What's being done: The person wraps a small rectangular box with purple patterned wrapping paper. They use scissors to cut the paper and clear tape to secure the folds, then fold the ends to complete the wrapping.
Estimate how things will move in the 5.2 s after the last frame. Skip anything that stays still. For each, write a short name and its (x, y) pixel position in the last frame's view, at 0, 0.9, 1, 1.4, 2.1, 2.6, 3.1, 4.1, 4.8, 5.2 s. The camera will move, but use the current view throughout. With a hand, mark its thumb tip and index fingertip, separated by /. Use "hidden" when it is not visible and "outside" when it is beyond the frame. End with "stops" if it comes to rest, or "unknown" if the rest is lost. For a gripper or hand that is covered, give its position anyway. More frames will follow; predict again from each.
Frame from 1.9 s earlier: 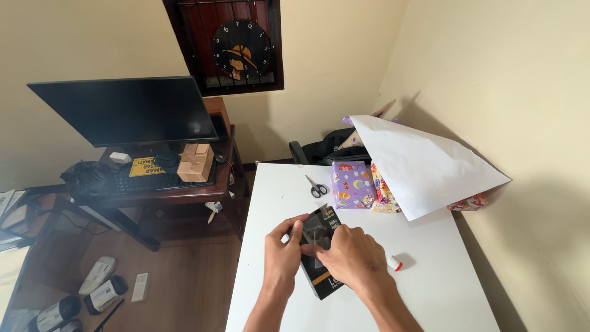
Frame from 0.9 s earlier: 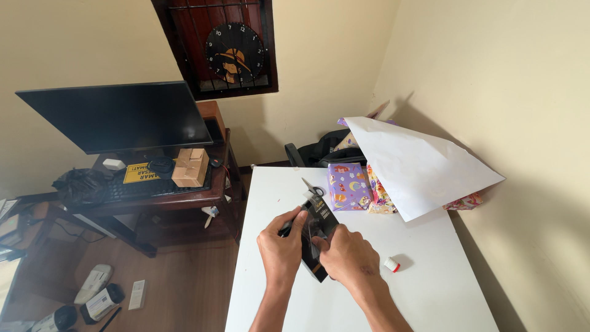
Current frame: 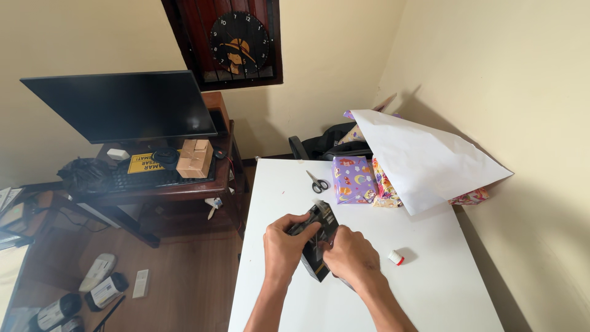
black Lexar box: (317, 240) (301, 248) (301, 248) (303, 252) (303, 229) (302, 232) (302, 234) (308, 232) (300, 230) (309, 232)
roll of clear tape: hidden hidden hidden (321, 274) (304, 251) stops
black-handled scissors: (317, 183) (317, 183) (317, 183) (317, 183) (317, 183) (320, 190) (298, 196) (301, 215) (294, 223) (309, 213)
left hand: (317, 225)/(310, 218) (293, 240)/(289, 241) (293, 240)/(290, 241) (295, 244)/(288, 243) (299, 230)/(291, 217) (302, 241)/(281, 221) (303, 243)/(281, 231) (300, 244)/(296, 239) (303, 246)/(299, 240) (303, 239)/(293, 243)
right hand: (322, 244)/(336, 247) (311, 254)/(318, 256) (310, 255)/(318, 259) (306, 258)/(316, 261) (326, 195)/(325, 190) (321, 199)/(332, 199) (306, 211)/(303, 204) (313, 228)/(315, 208) (308, 235)/(304, 219) (320, 225)/(318, 211)

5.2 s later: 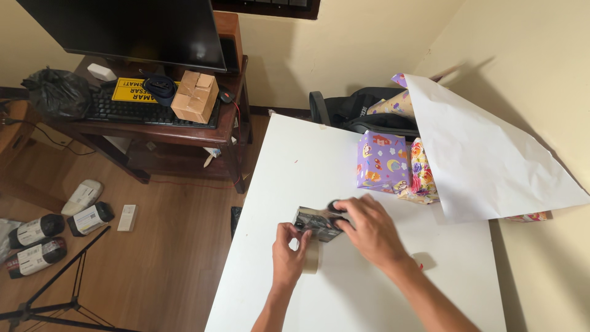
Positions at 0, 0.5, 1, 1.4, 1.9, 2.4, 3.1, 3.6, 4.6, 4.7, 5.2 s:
black Lexar box: (316, 223) (324, 222) (325, 220) (324, 222) (325, 222) (329, 205) (329, 205) (321, 208) (325, 227) stops
roll of clear tape: (311, 256) (311, 256) (311, 256) (311, 256) (311, 256) (316, 258) (315, 258) (309, 248) (346, 243) (363, 244) (375, 240)
black-handled scissors: (332, 218) (349, 246) (340, 238) (340, 239) (336, 239) (336, 243) (369, 233) (377, 229) stops
left hand: (309, 232)/(296, 235) (312, 235)/(313, 228) (319, 240)/(317, 228) (316, 242)/(315, 229) (318, 243)/(318, 229) (318, 246)/(314, 207) (315, 246)/(311, 221) (307, 234)/(299, 211) (329, 216)/(322, 190) (330, 206)/(313, 183) (326, 239)/(323, 211)
right hand: (336, 225)/(338, 208) (349, 265)/(364, 248) (345, 251)/(358, 244) (349, 247)/(356, 245) (337, 255)/(352, 246) (341, 256)/(349, 251) (377, 234)/(380, 231) (315, 221)/(319, 198) (351, 224)/(345, 225) (362, 224)/(358, 226) (362, 221)/(361, 223)

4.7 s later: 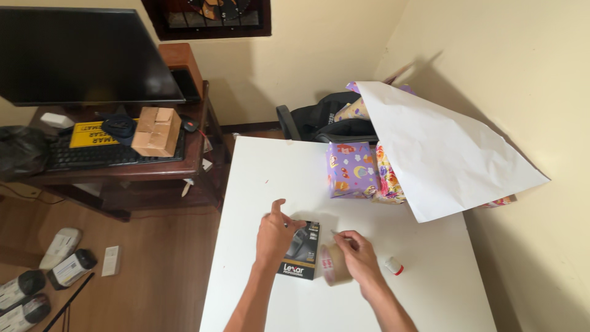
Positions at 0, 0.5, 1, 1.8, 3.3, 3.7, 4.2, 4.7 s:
black Lexar box: (301, 249) (298, 253) (304, 229) (303, 235) (294, 245) (309, 232) stops
roll of clear tape: (336, 264) (345, 261) (329, 245) (326, 254) (329, 262) (326, 258) (327, 272) (323, 266)
left hand: (303, 225)/(283, 203) (304, 258)/(299, 229) (303, 240)/(302, 218) (303, 244)/(303, 230) (303, 251)/(307, 236) (303, 244)/(304, 226) (302, 243)/(302, 222) (301, 243)/(311, 221)
right hand: (338, 238)/(335, 240) (336, 235)/(336, 237) (322, 238)/(326, 236) (319, 255)/(311, 225) (317, 235)/(331, 236) (306, 241)/(334, 225) (311, 248)/(326, 248) (309, 241)/(313, 243)

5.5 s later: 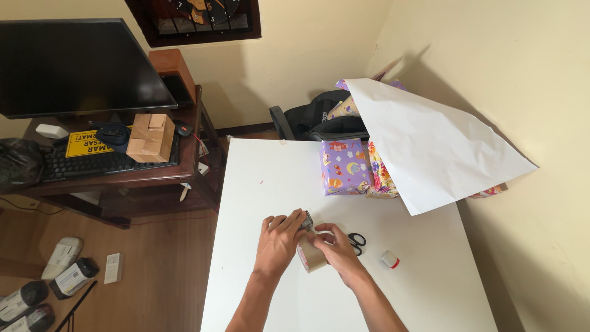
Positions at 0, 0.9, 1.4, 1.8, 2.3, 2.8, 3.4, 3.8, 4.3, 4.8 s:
black Lexar box: (301, 224) (289, 227) (286, 221) (287, 229) (293, 227) (292, 238) stops
roll of clear tape: (313, 254) (305, 254) (301, 259) (306, 266) (304, 267) (307, 253) (302, 248) stops
black-handled scissors: (351, 242) (351, 242) (351, 242) (351, 242) (351, 242) (347, 240) (338, 227) (338, 228) (330, 228) (330, 229)
left hand: (302, 230)/(301, 212) (310, 239)/(289, 238) (303, 240)/(293, 236) (298, 240)/(288, 242) (301, 238)/(294, 232) (303, 228)/(299, 220) (299, 227)/(299, 223) (300, 226)/(299, 223) (301, 224)/(298, 223) (301, 225)/(302, 230)
right hand: (312, 236)/(315, 229) (304, 234)/(296, 212) (302, 232)/(297, 212) (298, 239)/(299, 218) (305, 232)/(304, 215) (361, 247)/(360, 239) (338, 233)/(349, 244) (335, 228)/(346, 247) (328, 226)/(339, 247) (329, 224)/(340, 243)

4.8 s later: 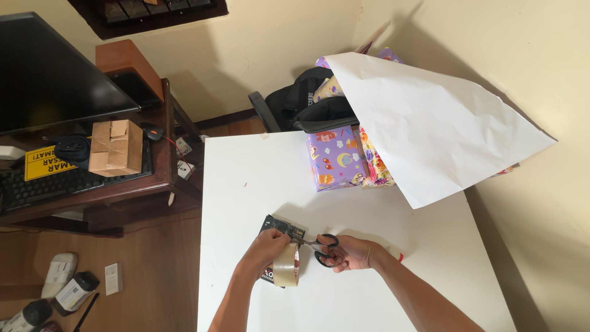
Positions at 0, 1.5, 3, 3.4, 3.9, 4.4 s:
roll of clear tape: (287, 265) (264, 284) (257, 310) (223, 203) (222, 164) (210, 149)
black-handled scissors: (316, 246) (290, 225) (309, 220) stops
left hand: (287, 238)/(288, 241) (275, 246)/(284, 248) (263, 236)/(264, 231) (245, 172)/(241, 170) (250, 157)/(245, 156) (245, 159)/(220, 149)
right hand: (317, 234)/(332, 252) (295, 236)/(306, 224) (273, 238)/(278, 238) (255, 186)/(275, 174) (255, 163)/(268, 160) (249, 153)/(261, 154)

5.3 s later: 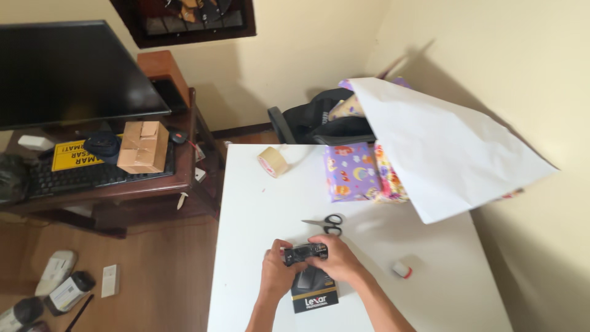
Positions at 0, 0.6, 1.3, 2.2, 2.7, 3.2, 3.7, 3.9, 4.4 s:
black Lexar box: (311, 277) (366, 237) (392, 245) (392, 245) (385, 235) (384, 273) (380, 301) (390, 304) (390, 296)
white-backed wrapping paper sheet: (441, 150) (441, 150) (263, 289) (288, 317) (293, 314) (313, 313) (318, 311) stops
small white glue bottle with red cap: (402, 269) (402, 269) hidden (349, 234) stops
left hand: (304, 267)/(289, 246) (348, 275)/(336, 256) (338, 259)/(341, 240) outside/(337, 301) (343, 331)/(341, 294) (349, 318)/(345, 281) (332, 314)/(346, 272) outside/(357, 271) outside/(365, 261)
right hand: (310, 260)/(311, 239) (385, 227)/(408, 220) (340, 293)/(341, 292) (338, 235)/(342, 222) (361, 236)/(381, 215) (367, 298)/(370, 239) (381, 277)/(397, 258) (386, 280)/(395, 269) (397, 278)/(404, 268)

